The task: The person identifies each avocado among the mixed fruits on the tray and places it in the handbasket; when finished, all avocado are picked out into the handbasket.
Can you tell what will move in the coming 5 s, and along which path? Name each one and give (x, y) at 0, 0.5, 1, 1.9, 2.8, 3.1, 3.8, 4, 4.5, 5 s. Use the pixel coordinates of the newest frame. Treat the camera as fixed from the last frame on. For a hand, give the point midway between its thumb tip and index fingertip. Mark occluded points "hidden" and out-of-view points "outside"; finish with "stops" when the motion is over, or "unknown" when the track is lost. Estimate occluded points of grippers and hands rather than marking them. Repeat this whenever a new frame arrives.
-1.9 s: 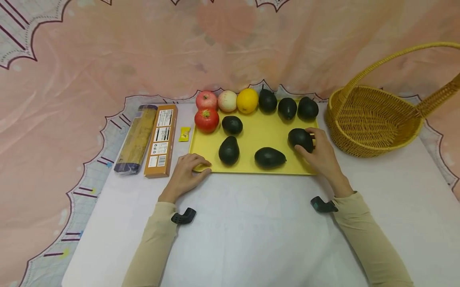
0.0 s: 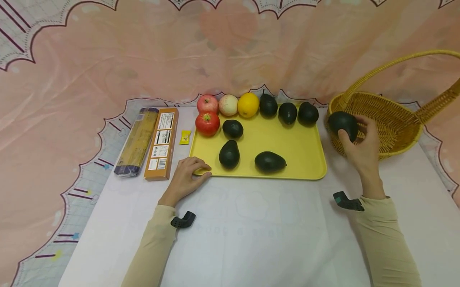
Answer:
dark green avocado: (343, 126) (355, 128) (350, 129) (348, 132) stops
dark green avocado: (270, 162) (270, 162) (270, 162) (270, 162) (270, 162) (270, 162) (270, 162) (269, 162) (270, 163) (282, 153)
right hand: (343, 124) (353, 123) (347, 125) (346, 125) (327, 130) (309, 137) (269, 157) (262, 161) (260, 162) (272, 151)

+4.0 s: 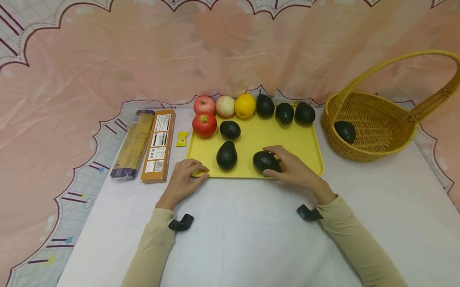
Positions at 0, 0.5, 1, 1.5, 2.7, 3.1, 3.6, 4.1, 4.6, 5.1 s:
dark green avocado: (267, 163) (268, 163) (279, 153) (293, 142) (339, 125) (354, 122) (369, 126) (369, 132) (366, 136) (364, 139)
right hand: (260, 161) (257, 162) (269, 151) (285, 141) (335, 121) (351, 119) (368, 119) (370, 125) (367, 129) (363, 131)

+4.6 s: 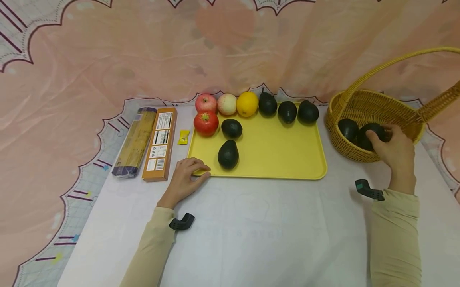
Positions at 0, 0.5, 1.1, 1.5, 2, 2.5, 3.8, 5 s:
right hand: (373, 128) (368, 131) (368, 129) (366, 123) (344, 123) (305, 129) (236, 151) (217, 154)

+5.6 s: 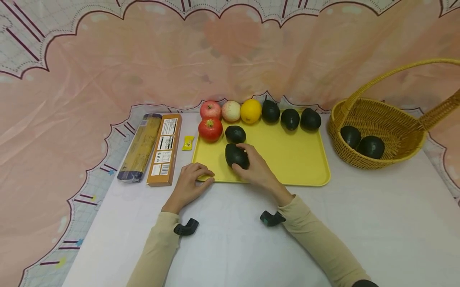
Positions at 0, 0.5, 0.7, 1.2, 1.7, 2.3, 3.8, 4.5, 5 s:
dark green avocado: (236, 157) (251, 154) (258, 152) (276, 148) (296, 144) (320, 141) (374, 134) (392, 130) (399, 130)
right hand: (230, 156) (244, 153) (251, 151) (271, 147) (291, 143) (315, 139) (372, 133) (393, 127) (399, 126)

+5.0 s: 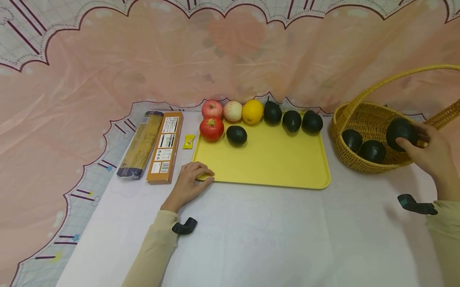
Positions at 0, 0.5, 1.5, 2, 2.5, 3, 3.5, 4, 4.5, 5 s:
dark green avocado: (402, 135) (399, 138) (391, 142) stops
right hand: (401, 130) (396, 133) (386, 138) (386, 137) (388, 133) (374, 134) (350, 137) (323, 140) (297, 141) (270, 145)

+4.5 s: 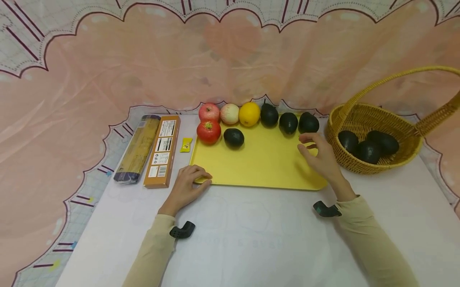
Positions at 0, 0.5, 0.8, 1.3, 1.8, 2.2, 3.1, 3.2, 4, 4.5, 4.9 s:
dark green avocado: (234, 138) (234, 138) (234, 138) (234, 138) (234, 137) (236, 139) (254, 134) (258, 133) (289, 128) (305, 131) (317, 134)
right hand: (294, 143) (267, 147) (254, 148) (237, 143) (227, 135) (230, 137) (251, 132) (255, 131) (287, 127) (303, 129) (314, 132)

